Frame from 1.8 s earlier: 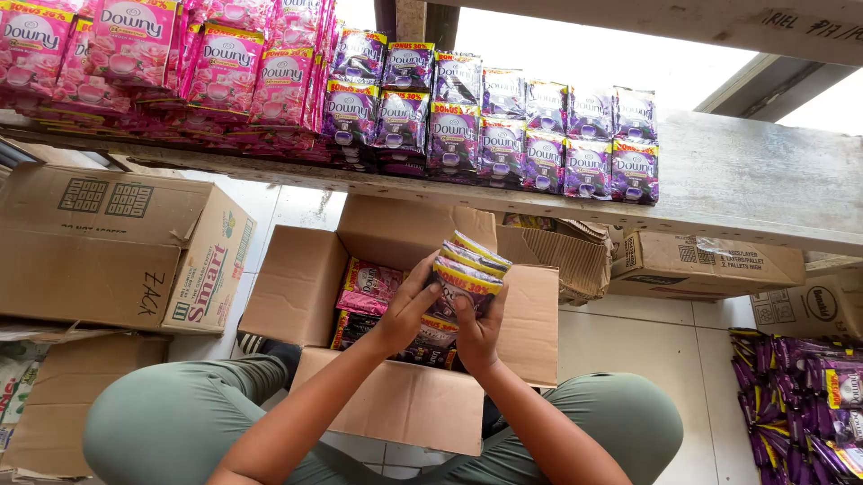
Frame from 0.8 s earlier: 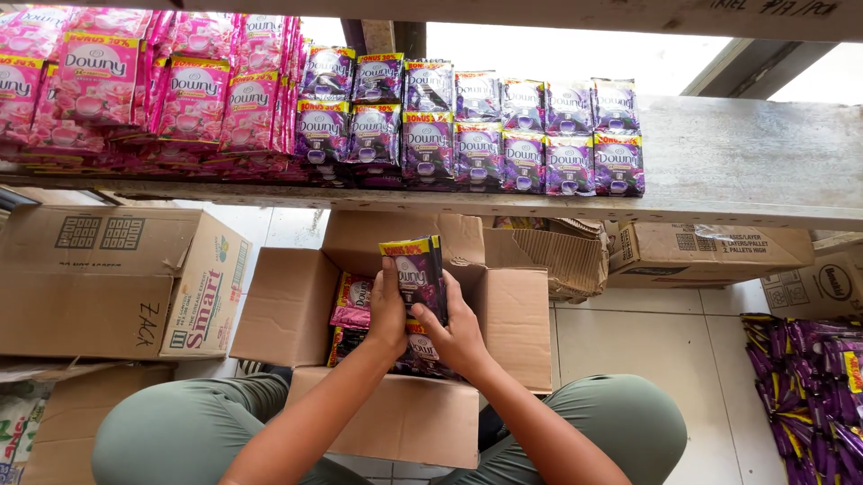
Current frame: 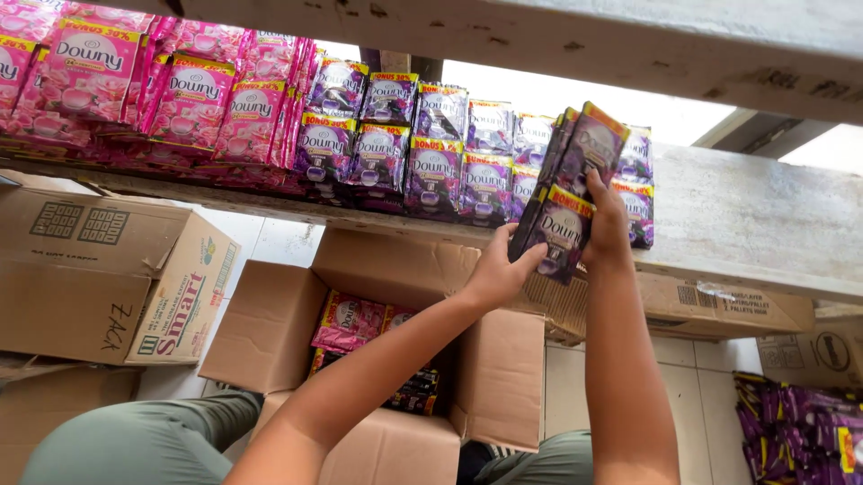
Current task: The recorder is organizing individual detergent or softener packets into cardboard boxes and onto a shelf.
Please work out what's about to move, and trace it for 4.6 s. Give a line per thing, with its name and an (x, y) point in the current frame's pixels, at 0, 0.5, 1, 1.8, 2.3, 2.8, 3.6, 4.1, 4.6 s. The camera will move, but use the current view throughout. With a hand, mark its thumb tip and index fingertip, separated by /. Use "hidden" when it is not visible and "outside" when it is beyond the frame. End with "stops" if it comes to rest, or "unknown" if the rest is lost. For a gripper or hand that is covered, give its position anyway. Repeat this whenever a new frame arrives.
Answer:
bunch of purple Downy sachets: (573, 193) (544, 158) (543, 157) (540, 151) (536, 150) (534, 152) (538, 163) stops
bunch of dark purple Downy sachets: (391, 385) (391, 385) (391, 385) (391, 385) (391, 385) (391, 385) (391, 385) (406, 391) (407, 397)
left hand: (543, 248)/(527, 228) (540, 222)/(511, 195) (529, 214)/(501, 178) (529, 173)/(513, 138) (538, 173)/(518, 142) (533, 173)/(517, 146) (417, 342)/(414, 333) (395, 411)/(402, 367) (387, 409)/(409, 374)
right hand: (595, 171)/(578, 166) (552, 138)/(545, 142) (565, 144)/(575, 127) (553, 166)/(565, 143) (565, 161)/(563, 144) (562, 162)/(560, 148) (431, 322)/(428, 314) (435, 419)/(437, 368) (438, 420)/(437, 388)

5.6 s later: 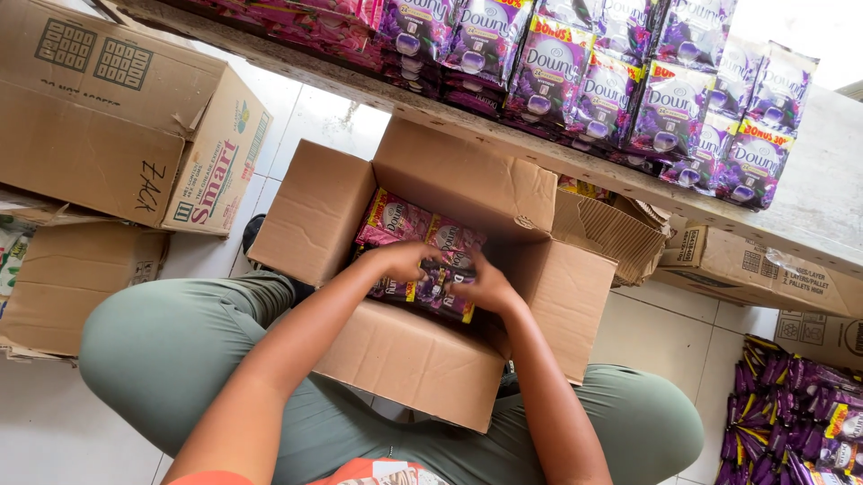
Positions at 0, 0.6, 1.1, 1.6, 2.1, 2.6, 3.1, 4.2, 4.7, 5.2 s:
bunch of dark purple Downy sachets: (423, 287) (440, 266) (478, 227) (534, 225) (617, 244) (813, 149) (777, 82) (748, 57) (764, 47) (756, 55)
left hand: (424, 282)/(441, 263) (446, 258)/(458, 244) (477, 212)/(478, 195) (512, 243)/(506, 201) (601, 286)/(596, 178) (717, 214)/(698, 205) (713, 151)/(695, 152) (715, 79)/(726, 30) (718, 67)/outside (718, 65)/outside
right hand: (450, 291)/(470, 250) (506, 232)/(487, 233) (544, 233)/(510, 211) (543, 233)/(536, 210) (645, 217)/(625, 196) outside/(825, 96) (812, 19)/(769, 36) (777, 41)/(789, 17) (765, 53)/(791, 23) (762, 69)/(785, 39)

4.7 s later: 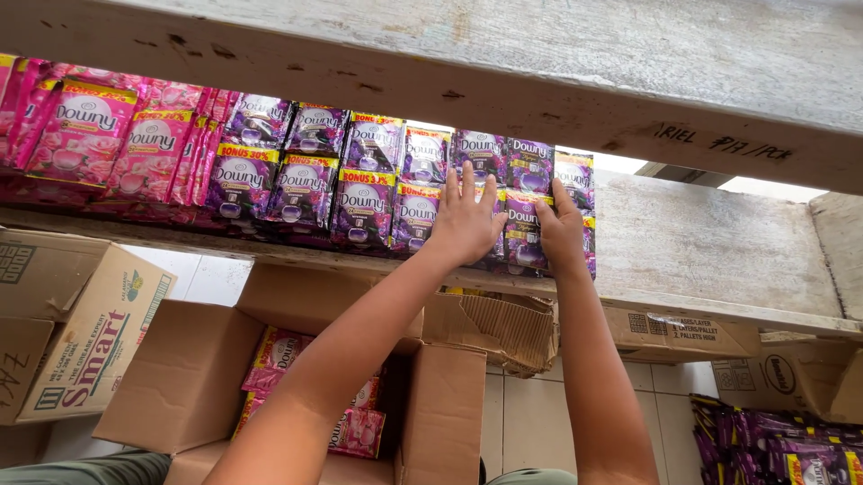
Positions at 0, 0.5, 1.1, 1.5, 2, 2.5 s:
bunch of dark purple Downy sachets: (527, 198) (528, 203) (510, 182) stops
open plain cardboard box: (314, 397) (314, 397) (314, 397) (298, 426) (314, 396) (253, 396)
left hand: (507, 215)/(490, 175) (502, 214)/(483, 175) (378, 337)/(376, 305) (249, 430)/(247, 404) (201, 350)/(171, 343) (109, 385)/(79, 381)
right hand: (539, 200)/(552, 179) (548, 209)/(557, 188) (445, 303)/(438, 287) outside/(295, 447) outside/(294, 458) (253, 475)/(252, 455)

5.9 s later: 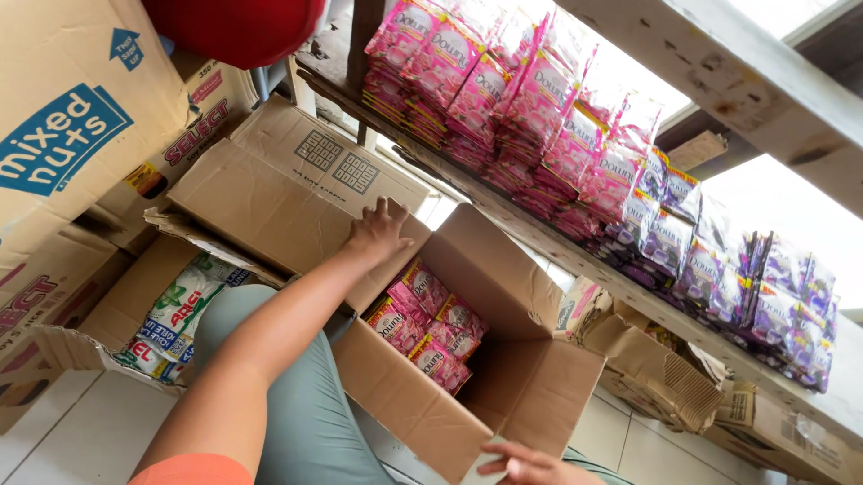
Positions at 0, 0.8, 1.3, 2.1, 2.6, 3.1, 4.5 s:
open plain cardboard box: (445, 337) (449, 333) (444, 309) stops
thin bunch of pink Downy sachets: (441, 307) (441, 307) (441, 307) (429, 320) (445, 309) (488, 294) (498, 272)
left hand: (412, 242)/(401, 204) (383, 262)/(374, 216) (448, 280)/(431, 267) (397, 328)/(402, 323) (408, 318)/(421, 300) (479, 311)/(486, 269) (502, 292)/(508, 279)
right hand: (509, 463)/(484, 459) (519, 370)/(543, 380) (478, 357)/(490, 351) (461, 341)/(464, 345) (475, 316)/(475, 313) (510, 296)/(513, 293) (493, 322)/(510, 308)

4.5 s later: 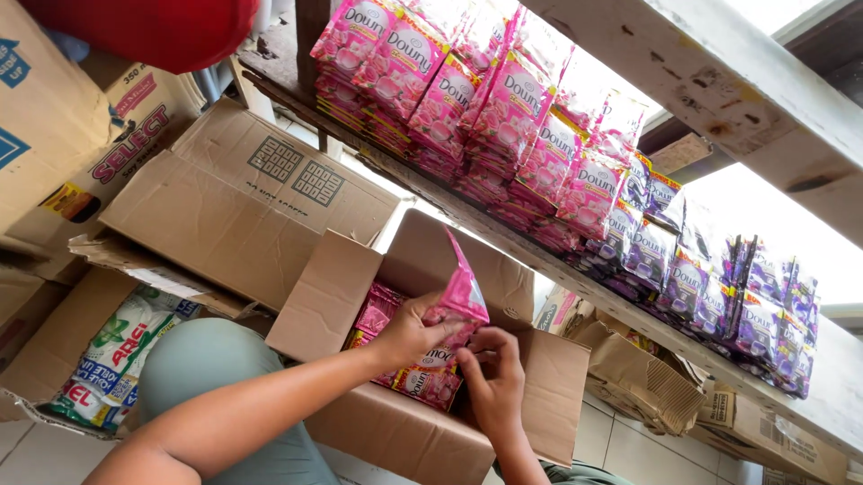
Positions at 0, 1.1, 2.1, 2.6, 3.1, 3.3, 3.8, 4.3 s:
thin bunch of pink Downy sachets: (456, 303) (472, 344) (425, 201) (407, 114) (415, 96) (416, 105) (423, 104) (422, 112)
left hand: (461, 324)/(468, 309) (452, 370)/(452, 304) (398, 281)/(398, 229) (385, 155)/(376, 121) (387, 155)/(358, 103) (385, 153)/(359, 119) (382, 146)/(375, 136) (379, 151)/(364, 153)
right hand: (454, 357)/(471, 339) (492, 339)/(498, 321) (462, 143)/(445, 139) (454, 66)/(447, 62) (452, 39)/(456, 31) (456, 34)/(467, 23) (423, 76)/(443, 40) (396, 94)/(409, 62)

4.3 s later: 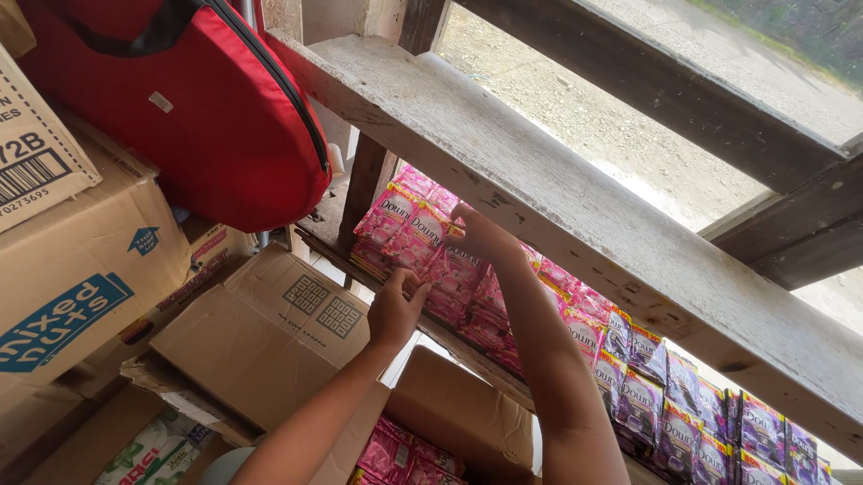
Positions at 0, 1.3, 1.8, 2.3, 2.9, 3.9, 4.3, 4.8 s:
thin bunch of pink Downy sachets: (462, 256) (495, 263) stops
thick bunch of pink Downy sachets: hidden (429, 481) (429, 481) outside outside (423, 480) (432, 478) (472, 465)
left hand: (430, 284)/(418, 284) (382, 464)/(390, 442) (407, 435)/(415, 421) (386, 461)/(384, 461) (389, 458)/(386, 459) (391, 458)/(388, 460) outside/(414, 443) (469, 447)/(471, 452)
right hand: (443, 242)/(452, 219) (448, 459)/(463, 448) (453, 465)/(457, 449) outside outside outside outside (500, 438)/(500, 440)

